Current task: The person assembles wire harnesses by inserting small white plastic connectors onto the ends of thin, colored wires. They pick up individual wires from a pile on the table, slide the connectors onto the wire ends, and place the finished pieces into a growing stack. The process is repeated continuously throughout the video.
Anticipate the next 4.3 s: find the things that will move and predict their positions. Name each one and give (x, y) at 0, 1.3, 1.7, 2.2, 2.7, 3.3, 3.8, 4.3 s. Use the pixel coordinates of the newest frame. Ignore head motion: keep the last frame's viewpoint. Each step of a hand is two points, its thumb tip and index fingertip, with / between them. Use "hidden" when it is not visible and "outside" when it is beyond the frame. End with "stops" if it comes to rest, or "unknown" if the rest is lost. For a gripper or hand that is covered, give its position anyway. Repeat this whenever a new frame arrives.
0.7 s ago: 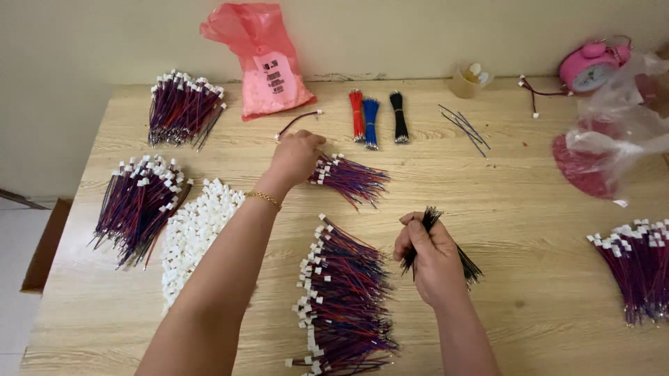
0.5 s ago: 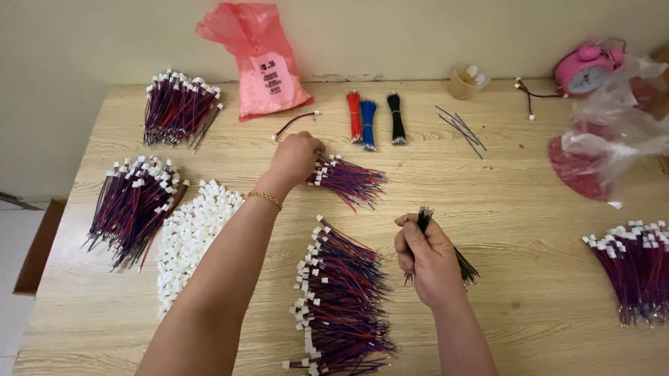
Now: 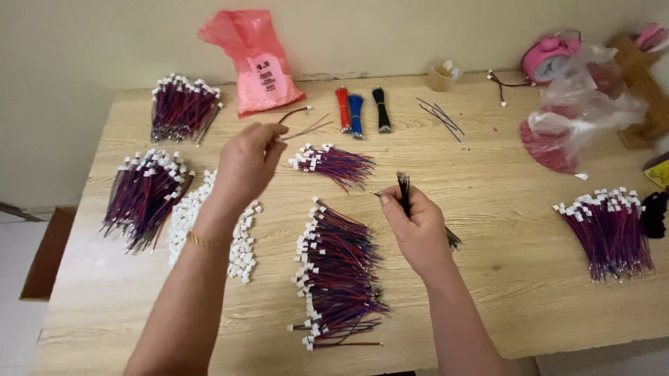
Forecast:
bundle of black wires: (405, 201) (373, 240) (368, 235) (352, 220) (352, 213) (384, 186) (387, 188) (391, 200)
red and blue wire pair with white connector: (305, 131) (346, 234) (346, 232) (335, 218) (336, 214) hidden hidden hidden
left hand: (282, 144)/(285, 131) (333, 229)/(341, 216) (334, 228)/(340, 218) (329, 217)/(335, 209) (331, 214)/(336, 208) (328, 147)/(328, 140) (326, 147)/(323, 147) (302, 159)/(304, 153)
right hand: (384, 196)/(382, 193) (355, 238)/(356, 237) (353, 231)/(356, 232) (338, 219)/(340, 218) (339, 213)/(340, 212) (377, 183)/(376, 194) (377, 184)/(374, 190) (381, 197)/(378, 201)

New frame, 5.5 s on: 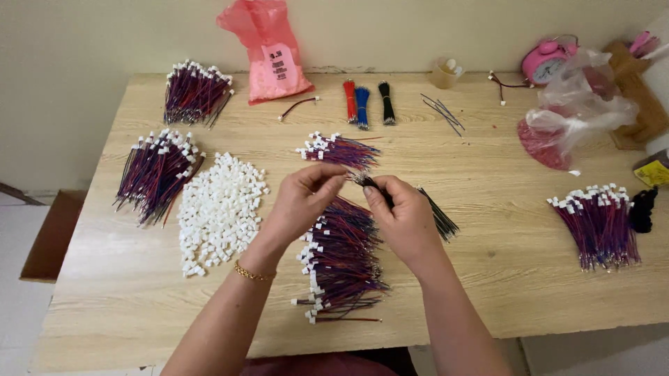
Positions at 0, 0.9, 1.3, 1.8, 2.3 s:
bundle of black wires: (380, 192) (382, 200) (375, 201) (374, 202) (367, 199)
red and blue wire pair with white connector: (347, 176) (354, 195) (351, 202) stops
left hand: (342, 179)/(350, 171) (339, 193)/(351, 189) (337, 195)/(345, 190) stops
right hand: (367, 190)/(366, 189) (364, 194)/(368, 195) (360, 199)/(364, 197) (359, 202)/(361, 202) (351, 196)/(353, 196)

